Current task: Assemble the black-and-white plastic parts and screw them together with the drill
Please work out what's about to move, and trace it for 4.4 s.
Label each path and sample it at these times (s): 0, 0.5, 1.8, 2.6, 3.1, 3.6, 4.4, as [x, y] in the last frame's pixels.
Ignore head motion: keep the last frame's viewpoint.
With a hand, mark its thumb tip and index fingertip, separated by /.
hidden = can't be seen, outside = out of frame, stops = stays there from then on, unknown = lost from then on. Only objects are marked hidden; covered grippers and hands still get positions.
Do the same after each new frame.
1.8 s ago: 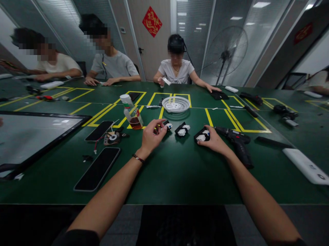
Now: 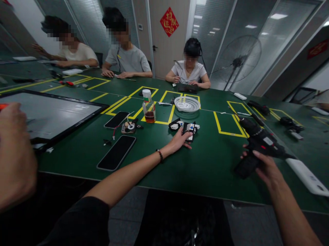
black-and-white plastic part: [189, 132] [181, 134] [183, 137] stops
black cordless drill: [260, 142] [230, 167] stops
left hand: [191, 134]/[190, 130] [186, 139]/[182, 133] [187, 142]/[180, 131] stops
right hand: [251, 153]/[247, 147] [228, 167]/[220, 170] [229, 166]/[222, 172] [229, 166]/[220, 171] [231, 166]/[222, 171] [230, 166]/[221, 173] [229, 167]/[222, 174]

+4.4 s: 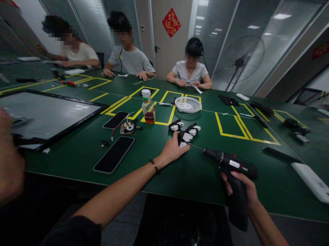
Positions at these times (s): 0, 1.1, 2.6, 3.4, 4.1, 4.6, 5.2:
black cordless drill: [234, 172] [245, 171] [256, 152] stops
left hand: [189, 145]/[182, 134] [186, 140]/[179, 132] [190, 149]/[185, 133] [186, 143]/[179, 128] [190, 145]/[184, 133] [191, 148]/[187, 136] [192, 150]/[188, 137]
right hand: [232, 172]/[225, 180] [244, 169]/[235, 174] [190, 145]/[189, 146] [199, 146]/[193, 140] [195, 141]/[193, 139] [195, 141]/[194, 139] [194, 143]/[195, 141]

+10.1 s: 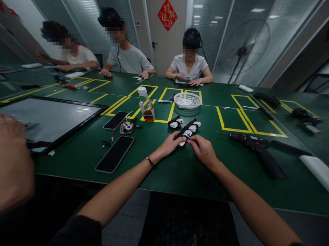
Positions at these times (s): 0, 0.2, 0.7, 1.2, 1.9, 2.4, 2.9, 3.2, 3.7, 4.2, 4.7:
black-and-white plastic part: [184, 137] [184, 137] [184, 137] [184, 138] [184, 137] [184, 138] [185, 137] [186, 139] [187, 139] [189, 139] [211, 123]
left hand: [185, 137]/[186, 136] [185, 137]/[186, 138] [186, 137]/[185, 136] [185, 138]/[185, 136] [186, 139]/[186, 136] [188, 142]/[185, 133] [186, 137]/[188, 134] [187, 138]/[190, 135] [187, 138]/[191, 138] [189, 141]/[192, 136] [189, 141]/[189, 132]
right hand: [191, 142]/[189, 141] [191, 142]/[189, 141] [190, 144]/[188, 140] [190, 145]/[187, 141] [190, 143]/[188, 145] [189, 143]/[189, 142] [190, 138]/[188, 135] [191, 138]/[187, 137] [192, 138]/[190, 134] [191, 138]/[189, 133] [211, 120]/[210, 120]

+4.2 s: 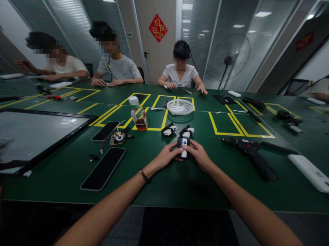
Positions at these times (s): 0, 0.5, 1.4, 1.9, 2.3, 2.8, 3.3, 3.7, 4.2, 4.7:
black-and-white plastic part: [184, 146] [204, 128] stops
black-and-white plastic part: [187, 132] [187, 132] [187, 132] [191, 131] [192, 134] [185, 142] [174, 138] stops
black cordless drill: [249, 150] [249, 150] [249, 150] [249, 150] [254, 152] [266, 151] [227, 143] [224, 147] [224, 148] [223, 149]
left hand: [184, 149]/[187, 144] [183, 149]/[183, 139] [185, 146]/[183, 136] [199, 134]/[188, 134] [200, 137]/[189, 138] [189, 141]/[188, 142] [177, 137]/[176, 134] [177, 139]/[173, 135] stops
right hand: [185, 146]/[183, 140] [203, 127]/[203, 126] [216, 127]/[218, 119] [250, 153]/[262, 143] [255, 159]/[258, 158] [265, 162]/[262, 154] [226, 145]/[218, 149] [224, 147]/[218, 152] [223, 149]/[218, 153] [223, 150]/[217, 154]

